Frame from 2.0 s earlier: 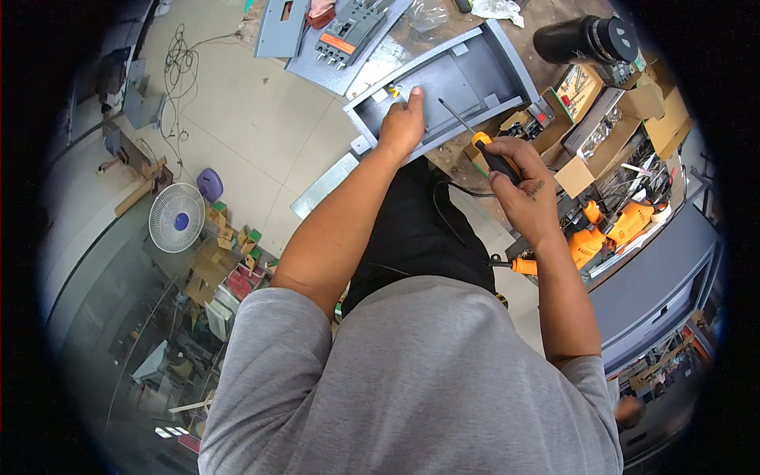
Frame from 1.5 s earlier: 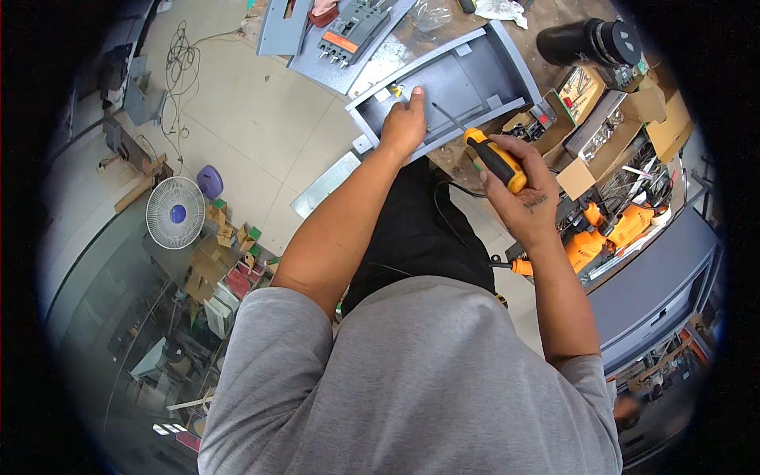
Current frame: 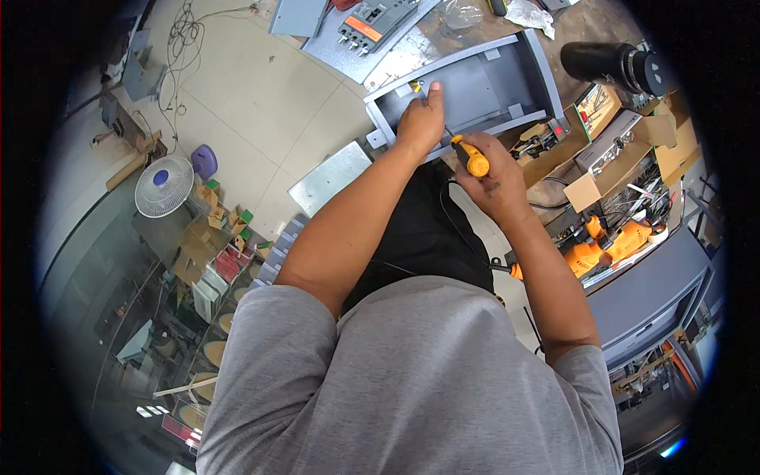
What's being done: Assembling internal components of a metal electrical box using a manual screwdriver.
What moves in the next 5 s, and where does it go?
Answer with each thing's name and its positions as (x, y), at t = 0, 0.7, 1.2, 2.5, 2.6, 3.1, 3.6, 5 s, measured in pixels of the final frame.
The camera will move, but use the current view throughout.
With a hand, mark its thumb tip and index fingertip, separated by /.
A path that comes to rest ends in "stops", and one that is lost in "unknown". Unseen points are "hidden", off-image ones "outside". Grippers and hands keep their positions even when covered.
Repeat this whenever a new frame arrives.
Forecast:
orange and black screwdriver: (467, 152) (467, 157) (466, 158) (464, 158) (464, 159) (464, 162) (500, 181) (560, 244)
left hand: (433, 86)/(429, 111) (433, 87)/(435, 120) (434, 87)/(434, 121) (432, 88)/(432, 121) (433, 88)/(432, 123) (432, 89)/(431, 123) (411, 85)/(402, 112) (442, 37)/(441, 29)
right hand: (463, 164)/(472, 135) (459, 163)/(464, 140) (459, 165)/(464, 140) (455, 166)/(462, 141) (455, 167)/(462, 142) (456, 169)/(463, 143) (483, 181)/(504, 158) (568, 241)/(571, 231)

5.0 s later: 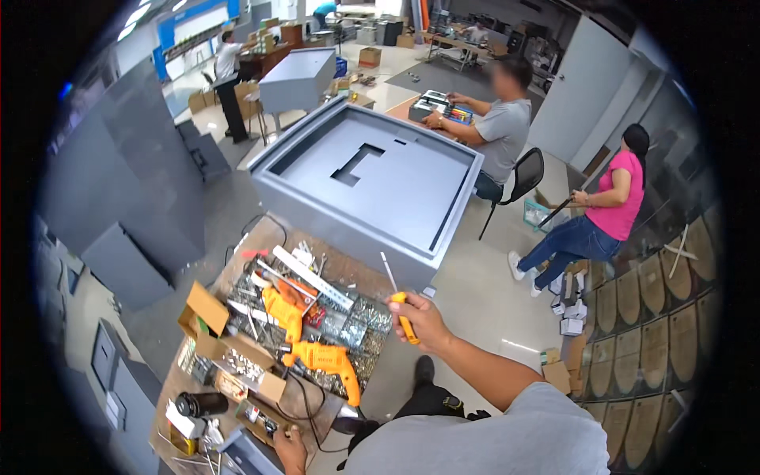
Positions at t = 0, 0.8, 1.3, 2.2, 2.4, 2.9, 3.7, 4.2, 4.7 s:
orange and black screwdriver: (401, 309) (461, 291) (474, 287) (429, 235) (401, 249) (396, 325) (450, 230) (416, 298) (389, 442)
black-framed eyeglasses: hidden hidden hidden (357, 350) (363, 401) (452, 455) (459, 471) (424, 349) (376, 440)
left hand: (294, 429)/(288, 428) (321, 328)/(299, 327) (314, 336)/(295, 302) (339, 372)/(335, 375) (354, 427)/(357, 433) outside outside (440, 373)/(431, 373) (440, 438)/(418, 445)
right hand: (393, 307)/(386, 302) (456, 289)/(447, 289) (470, 295)/(463, 282) (424, 258)/(416, 234) (401, 268)/(390, 241) (416, 318)/(390, 294) (423, 216)/(423, 220) (392, 308)/(380, 321) (402, 462)/(391, 454)

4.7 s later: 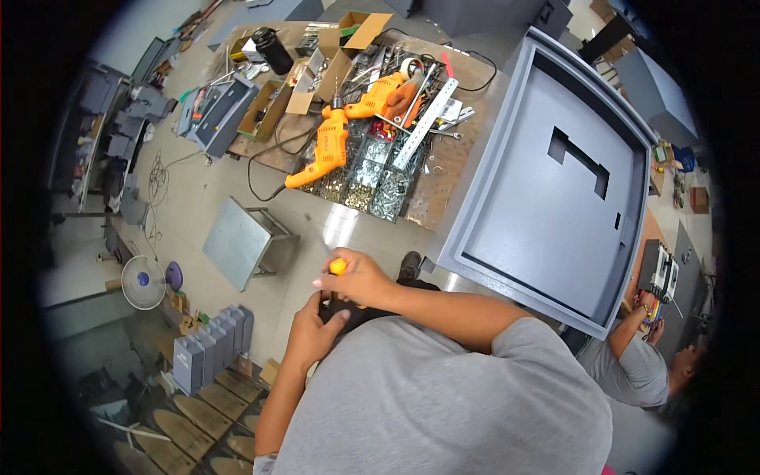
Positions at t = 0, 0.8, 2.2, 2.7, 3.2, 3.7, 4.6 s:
orange and black screwdriver: (337, 267) (592, 126) (378, 184) stops
black-framed eyeglasses: (337, 255) (255, 216) (295, 261) (267, 264) (290, 253) (277, 255) (293, 287)
orange electric drill: (378, 95) (378, 95) (378, 95) (378, 95) (428, 141) (432, 141) (387, 113)
cardboard box of metal lugs: (316, 75) (316, 75) (316, 75) (362, 127) (370, 150) stops
left hand: (344, 314)/(334, 294) (260, 230)/(257, 232) (302, 273)/(294, 275) (273, 276)/(267, 280) (296, 264)/(293, 265) (283, 265)/(279, 267) (288, 284)/(292, 298)
right hand: (319, 280)/(326, 270) (684, 276)/(720, 255) (409, 155)/(418, 153) (384, 162)/(390, 161) (454, 200)/(498, 199) (470, 209)/(518, 209) (486, 160)/(495, 165)

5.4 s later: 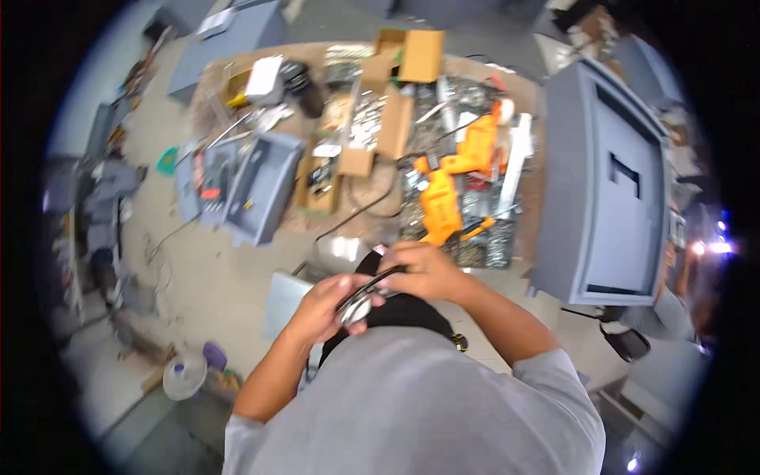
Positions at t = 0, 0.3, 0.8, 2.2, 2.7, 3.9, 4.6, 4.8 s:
black and yellow screwdriver: hidden (444, 300) (467, 381) (469, 332) (426, 235) (408, 252) stops
black-framed eyeglasses: (366, 294) (415, 282) (373, 465) hidden hidden hidden hidden hidden
left hand: (344, 274)/(373, 286) (385, 275)/(396, 282) outside (383, 288)/(397, 297) (362, 257)/(383, 268) (347, 226)/(376, 246) stops
right hand: (387, 284)/(387, 272) (445, 260)/(441, 259) (569, 459)/(625, 409) (423, 324)/(431, 340) (443, 269)/(423, 208) (409, 262)/(398, 237) (405, 261)/(392, 240) (406, 262)/(393, 241)

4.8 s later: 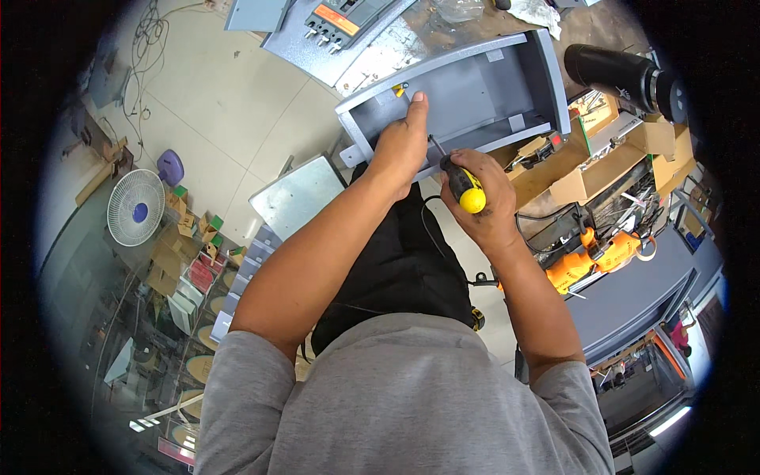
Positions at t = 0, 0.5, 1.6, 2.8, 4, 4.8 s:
black and yellow screwdriver: (457, 178) (458, 177) (450, 178) (451, 180) (539, 146) (479, 150)
right hand: (450, 180)/(459, 158) (449, 179)/(458, 157) (442, 178)/(450, 155) (442, 181)/(450, 159) (511, 157)/(517, 142) (464, 150)/(477, 136)

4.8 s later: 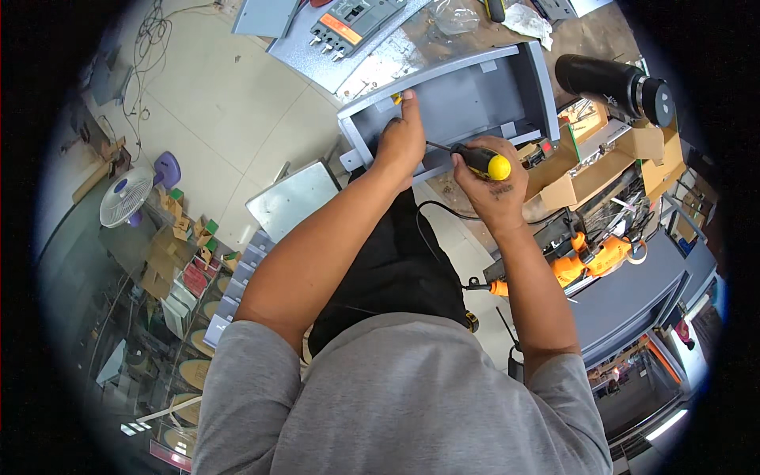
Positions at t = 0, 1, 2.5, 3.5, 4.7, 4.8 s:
black and yellow screwdriver: (475, 158) (470, 155) (444, 180) stops
left hand: (405, 93)/(419, 134) (405, 94)/(412, 130) (407, 101)/(414, 133) (404, 112)/(409, 141) stops
right hand: (460, 158)/(474, 144) (454, 156)/(469, 143) (436, 175)/(443, 159) (436, 186)/(442, 173) stops

